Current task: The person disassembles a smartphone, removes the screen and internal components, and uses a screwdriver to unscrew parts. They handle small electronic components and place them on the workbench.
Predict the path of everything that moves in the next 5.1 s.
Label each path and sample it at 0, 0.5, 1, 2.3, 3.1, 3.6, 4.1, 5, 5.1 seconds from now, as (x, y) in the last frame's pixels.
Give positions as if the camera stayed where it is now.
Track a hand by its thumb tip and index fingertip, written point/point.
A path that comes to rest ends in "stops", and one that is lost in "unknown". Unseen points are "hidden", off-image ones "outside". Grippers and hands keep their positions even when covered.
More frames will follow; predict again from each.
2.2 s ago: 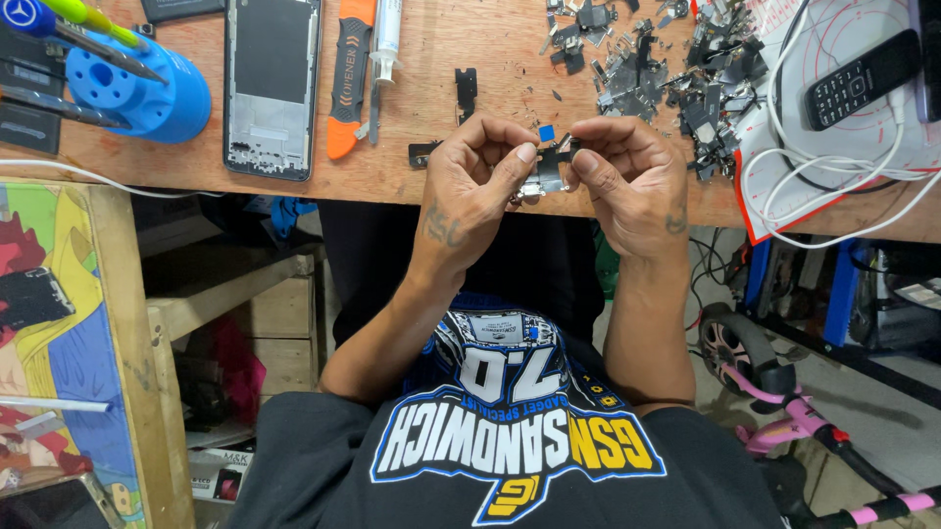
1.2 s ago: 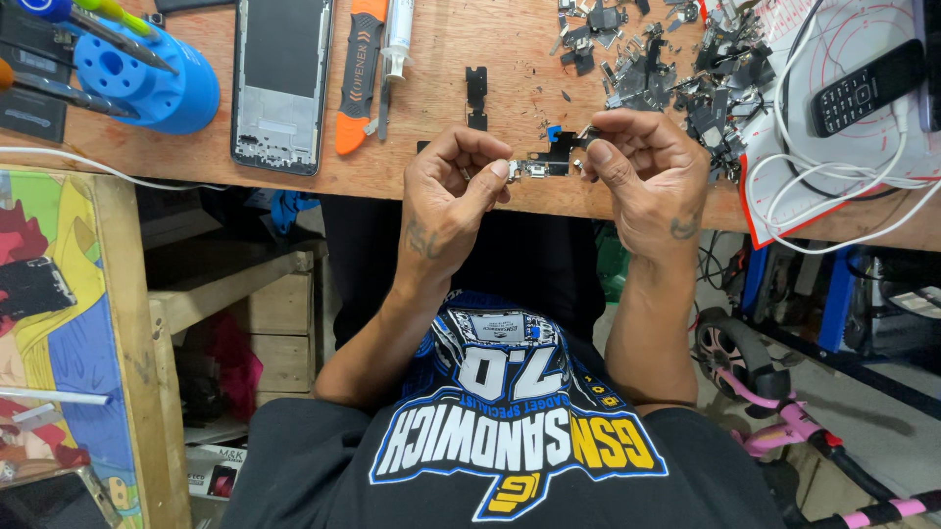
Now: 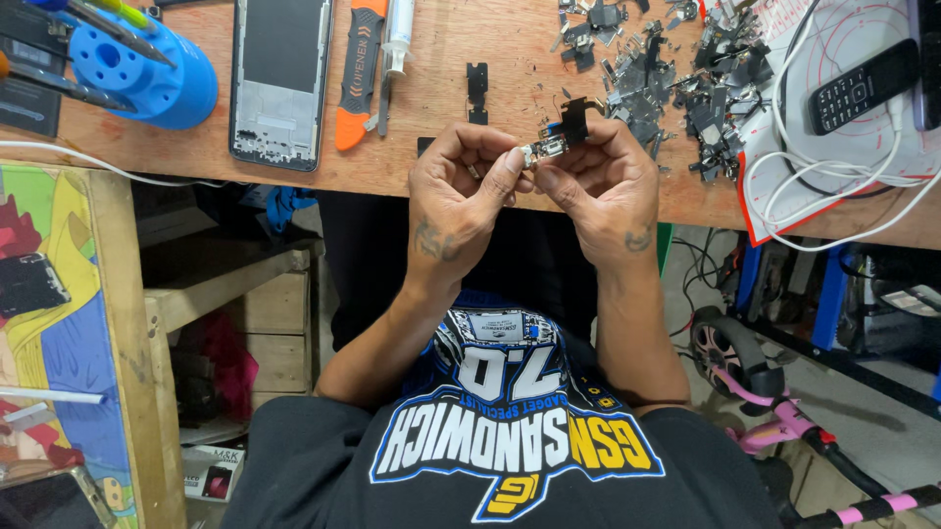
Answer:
black charging port flex cable: (559, 137) (550, 130) (553, 143) (566, 163) (565, 165) (553, 177) (559, 172) (552, 172) (551, 172)
left hand: (517, 155)/(512, 146) (509, 152)/(503, 144) (509, 156)/(510, 146) (525, 170)/(531, 170) (509, 170)/(528, 179) (511, 166)/(522, 188) (521, 172)/(528, 181) (501, 164)/(520, 186) (499, 163)/(518, 184)
right hand: (539, 171)/(561, 134) (549, 164)/(569, 136) (579, 161)/(602, 114) (582, 185)/(593, 126) (594, 174)/(589, 135) (597, 173)/(588, 175) (602, 167)/(575, 192) (601, 168)/(578, 185) (600, 170)/(576, 179)

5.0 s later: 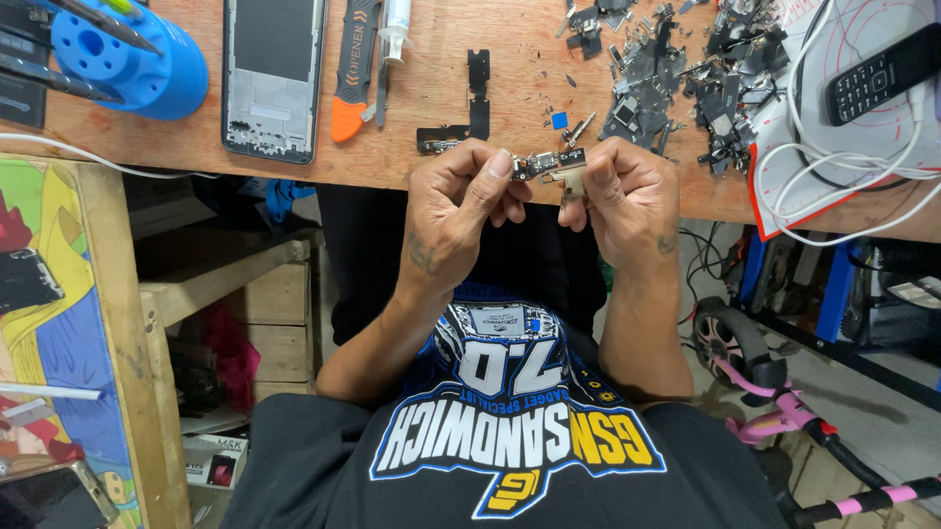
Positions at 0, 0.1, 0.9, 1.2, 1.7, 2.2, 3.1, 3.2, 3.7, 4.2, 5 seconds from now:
black charging port flex cable: (553, 166) (552, 166) (540, 165) (538, 168) (552, 137) (463, 136) (441, 141) stops
left hand: (500, 158)/(520, 181) (499, 158)/(518, 179) (516, 176)/(506, 143) (518, 179)/(506, 144) (426, 133)/(418, 118) (405, 136)/(399, 122) (517, 153)/(519, 136) (524, 153)/(529, 134) (533, 149)/(538, 128) (540, 141)/(545, 117) (543, 142)/(551, 120)
right hand: (603, 162)/(579, 180) (602, 164)/(578, 173) (576, 159)/(585, 137) (572, 144)/(583, 121) (570, 113)/(578, 102) (483, 108)/(488, 99) (626, 129)/(638, 115) (622, 147)/(634, 130) (588, 131)/(590, 113) (605, 117)/(606, 107) (665, 96)/(681, 86)

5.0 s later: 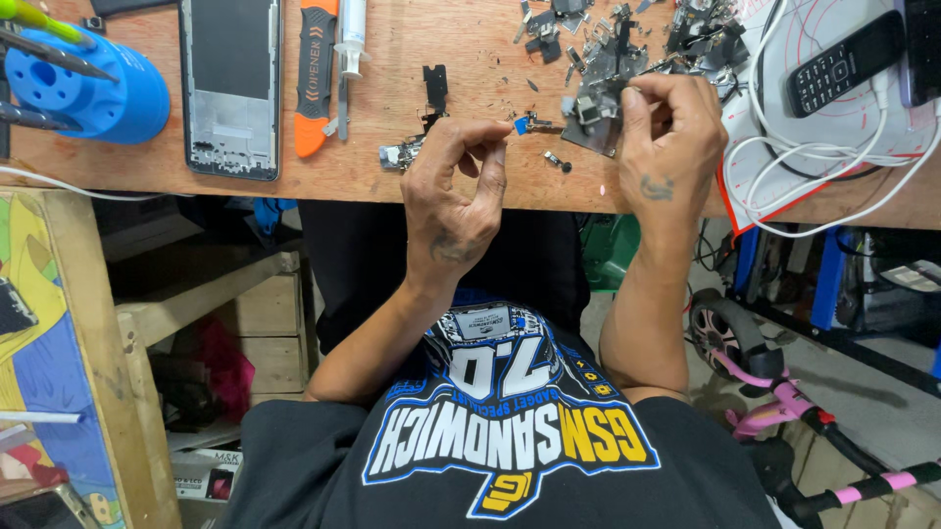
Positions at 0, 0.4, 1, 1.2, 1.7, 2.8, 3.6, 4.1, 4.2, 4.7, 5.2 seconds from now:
black charging port flex cable: (617, 88) (636, 86) (597, 131) (581, 144) (553, 156) (519, 158) (417, 135) (412, 144) (402, 147) (418, 145) (418, 145)
left hand: (501, 147)/(504, 126) (560, 134)/(562, 107) (547, 131)/(559, 112) (529, 143)/(545, 128) (508, 157)/(517, 142) (474, 164)/(482, 152) (412, 169)/(412, 142) (362, 142)/(355, 113) (360, 142)/(354, 116) (379, 144)/(371, 119) (488, 158)/(492, 139)
right hand: (626, 95)/(640, 84) (668, 78)/(688, 81) (656, 115)/(654, 104) (641, 122)/(636, 111) (613, 127)/(609, 117) (580, 125)/(578, 115) (493, 132)/(492, 96) (466, 112)/(470, 94) (452, 116)/(454, 97) (471, 118)/(475, 89) (700, 117)/(713, 93)

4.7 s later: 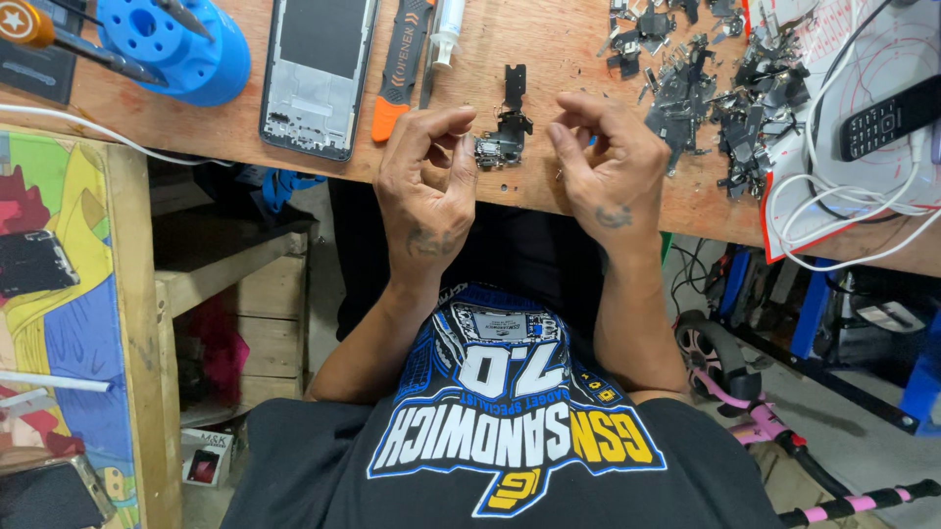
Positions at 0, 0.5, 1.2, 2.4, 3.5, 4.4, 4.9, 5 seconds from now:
small square earpiece speaker: (661, 144) (661, 144) (661, 144) (661, 144) (683, 134) (673, 140) (595, 55) (572, 51)
black loudspeaker module: hidden hidden (766, 135) (628, 121) (574, 43) (574, 54) (555, 49) (555, 49)
left hand: (469, 138)/(469, 113) (578, 166)/(593, 148) (655, 180)/(677, 161) (616, 112)/(613, 107) (566, 49)/(568, 16) (562, 74)/(572, 45) (567, 176)/(572, 163) (563, 181)/(574, 160)
right hand: (556, 123)/(566, 95) (764, 150)/(781, 129) (752, 157)/(782, 138) (708, 141)/(714, 131) (670, 148)/(694, 126) (659, 155)/(691, 126) (608, 77)/(620, 65) (576, 60)/(587, 54)

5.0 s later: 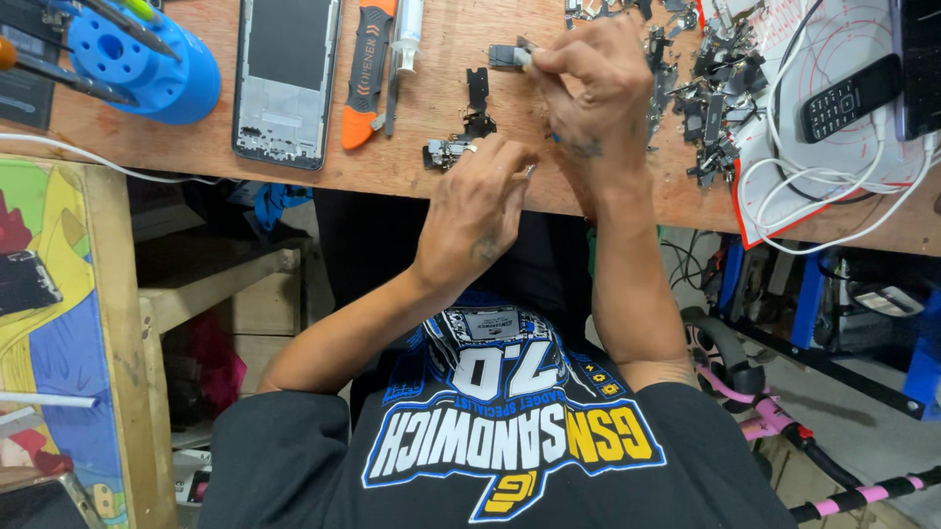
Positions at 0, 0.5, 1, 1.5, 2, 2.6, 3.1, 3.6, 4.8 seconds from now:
tiny part with round black end: (587, 168) (587, 168) (588, 171) (570, 195) (564, 195) (552, 197) hidden hidden hidden
left hand: (526, 179)/(533, 158) (526, 181)/(531, 166) (544, 174)/(551, 154) (563, 189)/(561, 182) (549, 197)/(557, 190) (550, 200)/(554, 184) (632, 195)/(639, 177) (646, 189)/(650, 170) (645, 186)/(645, 165)
right hand: (532, 63)/(541, 57) (613, 154)/(614, 132) (597, 179)/(607, 168) (587, 192)/(582, 177) (581, 188)/(578, 173) (713, 155)/(713, 139) (689, 193)/(734, 152) (685, 193)/(727, 154) (699, 172)/(724, 148)

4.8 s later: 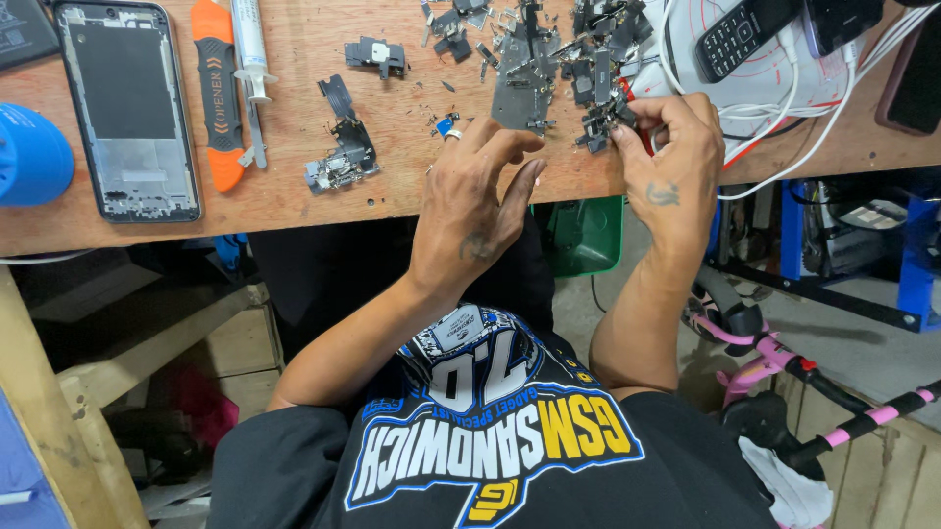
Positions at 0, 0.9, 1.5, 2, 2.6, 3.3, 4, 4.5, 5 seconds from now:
black flex cable with metal connectors: (606, 121) (618, 117) (606, 105) (596, 123) (586, 99) (574, 118) (545, 141) (508, 157) (446, 161)
left hand: (540, 166)/(534, 145) (612, 119)/(618, 86) (590, 102)/(576, 109) (565, 116)/(575, 88) (573, 128)/(574, 91) (565, 132)/(558, 148) (530, 138)/(514, 100) (483, 152)/(472, 133) (428, 168)/(406, 160)
right hand: (618, 133)/(636, 103) (643, 112)/(643, 85) (615, 120)/(635, 89) (621, 119)/(633, 107) (612, 122)/(620, 107) (589, 135)/(605, 107) (584, 144)/(588, 111) (554, 156)/(558, 121) (479, 151)/(489, 114)

